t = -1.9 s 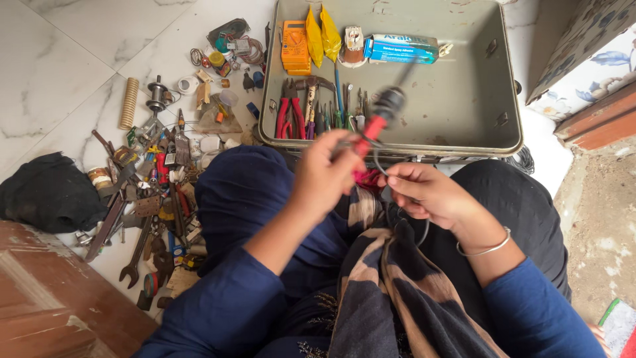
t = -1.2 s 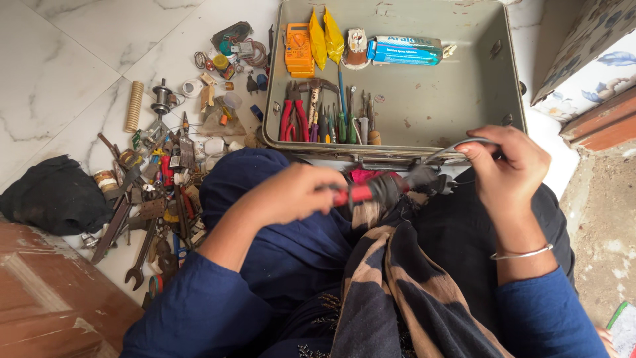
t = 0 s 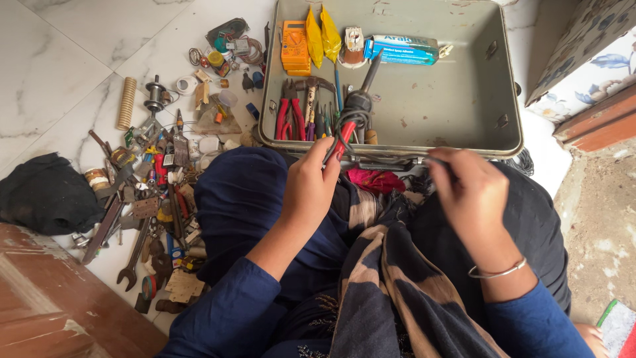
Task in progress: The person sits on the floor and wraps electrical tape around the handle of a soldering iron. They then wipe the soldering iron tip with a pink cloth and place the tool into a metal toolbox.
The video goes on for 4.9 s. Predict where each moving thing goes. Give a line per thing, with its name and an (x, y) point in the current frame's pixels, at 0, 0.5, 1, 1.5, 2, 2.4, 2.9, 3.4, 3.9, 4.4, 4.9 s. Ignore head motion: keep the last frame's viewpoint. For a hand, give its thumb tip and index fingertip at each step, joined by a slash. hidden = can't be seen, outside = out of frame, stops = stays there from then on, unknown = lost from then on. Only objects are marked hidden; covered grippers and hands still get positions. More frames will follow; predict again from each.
red-handled soldering iron with cord: (354, 115) (426, 253) (378, 132) (360, 137) (375, 139) (395, 149) (403, 149) (380, 185) (375, 180) stops
left hand: (338, 158)/(335, 140) (367, 233)/(388, 232) (351, 162)/(358, 158) (350, 165)/(357, 161) (364, 168)/(369, 163) (380, 178)/(385, 172) (387, 184)/(391, 179) (380, 198)/(380, 189) (371, 183)/(369, 181) (377, 182)/(375, 179) (378, 182)/(368, 176)
right hand: (432, 162)/(435, 154) (429, 172)/(420, 163) (408, 182)/(402, 176) (407, 210)/(398, 186) (398, 198)/(407, 164) (394, 198)/(401, 159) (400, 187)/(412, 171) (386, 206)/(390, 184) (392, 197)/(389, 176) (381, 200)/(388, 189) (378, 191)/(389, 182)

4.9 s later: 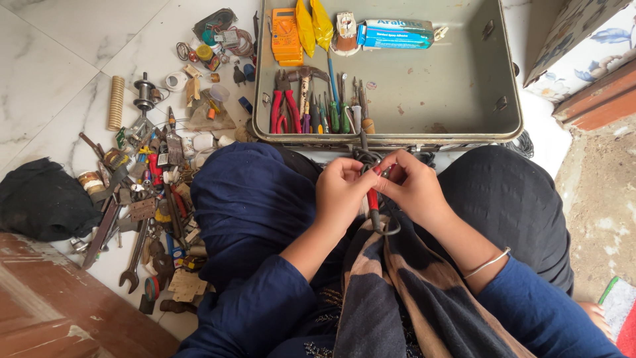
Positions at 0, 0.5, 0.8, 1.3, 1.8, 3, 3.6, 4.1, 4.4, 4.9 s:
red-handled soldering iron with cord: (370, 171) (373, 178) (372, 178) (370, 179) (368, 170) (370, 181) (378, 174) (380, 171) (381, 171) (384, 166)
left hand: (373, 172)/(363, 167) (366, 170)/(365, 168) (362, 166)/(365, 166) (360, 163)/(362, 168) (351, 161)/(356, 162) (355, 160)/(361, 160) (362, 163)/(377, 177) (375, 185)/(362, 176) (374, 184)/(364, 181) (369, 183)/(360, 175)
right hand: (373, 181)/(384, 171) (376, 193)/(373, 161) (374, 192)/(370, 165) (372, 192)/(370, 167) (403, 169)/(406, 150) (373, 193)/(369, 172) (393, 175)/(399, 163) (392, 176)/(401, 153) (376, 196)/(373, 164) (406, 158)/(406, 147)

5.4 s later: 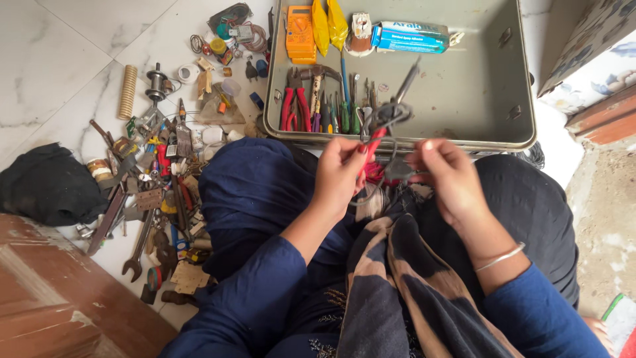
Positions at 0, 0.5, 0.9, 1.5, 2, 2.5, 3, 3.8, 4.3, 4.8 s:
red-handled soldering iron with cord: (385, 123) (393, 115) (408, 125) (407, 85) (396, 101) (383, 105) (385, 106) (379, 104) stops
left hand: (364, 151)/(361, 151) (371, 145)/(368, 137) (393, 163)/(391, 161) (342, 134)/(348, 134) (350, 134)/(352, 137) (353, 138)/(354, 139) (353, 137)/(355, 140) (334, 129)/(347, 132) (295, 134)/(334, 125) (177, 148)/(179, 144)
right hand: (428, 145)/(419, 144) (386, 172)/(382, 163) (398, 151)/(395, 143) (396, 99)/(405, 103) (383, 123)/(401, 123) (389, 139)/(393, 132) (387, 122)/(394, 129) (349, 96)/(358, 78) (301, 154)/(299, 118) (326, 149)/(332, 137)

